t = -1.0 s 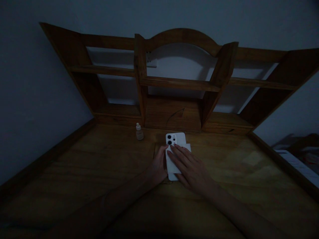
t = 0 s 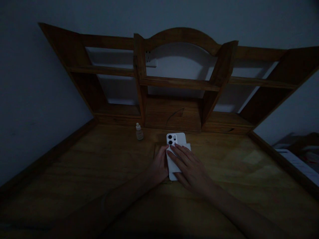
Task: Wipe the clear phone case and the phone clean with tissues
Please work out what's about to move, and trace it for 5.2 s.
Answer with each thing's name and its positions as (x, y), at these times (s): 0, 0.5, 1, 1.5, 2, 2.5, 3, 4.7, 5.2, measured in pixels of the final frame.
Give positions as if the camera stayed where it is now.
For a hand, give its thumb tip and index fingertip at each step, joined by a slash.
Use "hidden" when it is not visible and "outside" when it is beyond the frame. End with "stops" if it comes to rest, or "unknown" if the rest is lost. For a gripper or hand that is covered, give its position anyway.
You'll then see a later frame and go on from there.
white tissue: (178, 157) (178, 157) (179, 156) (178, 157) (177, 157) (177, 157) (176, 157) (173, 161) (172, 170)
left hand: (170, 146)/(176, 147) (170, 145)/(178, 145) (169, 145)/(182, 148) (171, 145)/(181, 148) (170, 146)/(180, 147) (171, 146)/(179, 146) (170, 146)/(180, 147) (166, 144)/(178, 146) (163, 145)/(177, 148)
right hand: (176, 172)/(169, 153) (177, 170)/(170, 152) (177, 169)/(170, 152) (176, 169)/(171, 150) (176, 169)/(171, 149) (176, 169)/(172, 149) (176, 170)/(170, 151) (178, 171)/(168, 155) (178, 178)/(165, 174)

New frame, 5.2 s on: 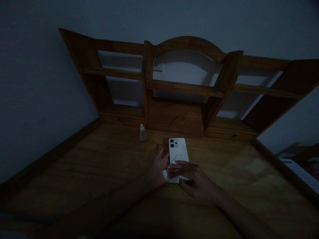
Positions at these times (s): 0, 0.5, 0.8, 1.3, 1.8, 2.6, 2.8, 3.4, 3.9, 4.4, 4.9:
white tissue: (174, 173) (189, 179) (200, 150) (189, 147) (188, 148) (189, 147) (189, 146) (189, 146) (189, 146) (189, 146) (187, 149)
left hand: (166, 147)/(180, 151) (169, 146)/(181, 149) (170, 147)/(182, 150) (172, 146)/(183, 148) (176, 148)/(186, 151) (185, 171)/(184, 156) (185, 173)/(184, 155) (184, 168)/(184, 154) (183, 161)/(184, 153) (185, 172)/(184, 155) (179, 153)/(183, 150)
right hand: (180, 182)/(167, 176) (187, 177)/(193, 186) (207, 150)/(202, 160) (192, 155)/(186, 142) (191, 157)/(186, 144) (192, 157)/(188, 143) (192, 157)/(188, 142) (192, 156)/(188, 142) (192, 156)/(188, 142) (192, 157)/(187, 142) (190, 159)/(184, 145)

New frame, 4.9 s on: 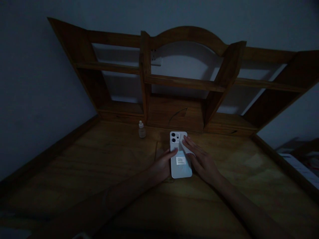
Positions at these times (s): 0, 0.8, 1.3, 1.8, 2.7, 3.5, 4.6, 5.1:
white tissue: (187, 145) (176, 169) (190, 175) (192, 158) (182, 176) (185, 147) (182, 152) (181, 158)
left hand: (179, 149)/(182, 146) (170, 143)/(180, 144) (172, 144)/(181, 145) (172, 146)/(183, 145) (171, 146)/(181, 148) (169, 142)/(183, 144) (170, 143)/(183, 144) (165, 143)/(180, 145)
right hand: (190, 155)/(183, 141) (182, 177)/(170, 173) (188, 174)/(185, 181) (196, 159)/(188, 161) (183, 176)/(176, 178) (191, 156)/(183, 146) (186, 163)/(176, 149) (183, 170)/(174, 158)

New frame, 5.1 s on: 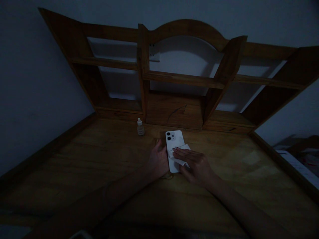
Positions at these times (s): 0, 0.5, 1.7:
white smartphone: (176, 151) (176, 152) (180, 157)
white tissue: (180, 155) (186, 163) (194, 150)
left hand: (164, 140)/(179, 142) (165, 139)/(181, 144) (174, 144)/(184, 146)
right hand: (182, 166)/(173, 155) (186, 166)/(177, 166) (199, 157)/(188, 153)

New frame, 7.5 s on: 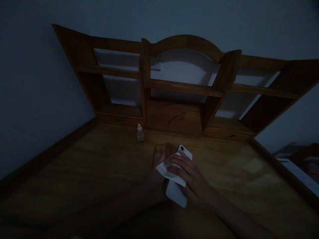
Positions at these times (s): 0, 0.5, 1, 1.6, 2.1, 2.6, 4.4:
white tissue: (172, 171) (164, 188) (168, 179) (176, 172) (163, 177) (170, 176) (181, 155)
right hand: (180, 184)/(168, 171) (175, 200)/(158, 190) (180, 197)/(166, 180) (189, 188)/(175, 173) (176, 192)/(161, 178) (182, 195)/(169, 178) (193, 172)/(184, 154)

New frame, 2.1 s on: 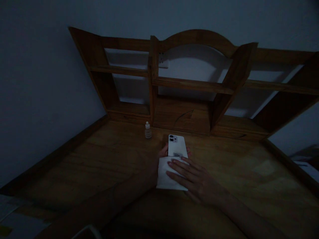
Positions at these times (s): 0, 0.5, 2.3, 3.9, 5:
white smartphone: (174, 151) (176, 153) hidden hidden (178, 159)
white tissue: (171, 173) (178, 173) (190, 152) (182, 168) (145, 141)
right hand: (184, 189)/(170, 174) (190, 192)/(177, 175) (202, 170)/(193, 152) (198, 183)/(186, 169) (151, 141)/(148, 134)

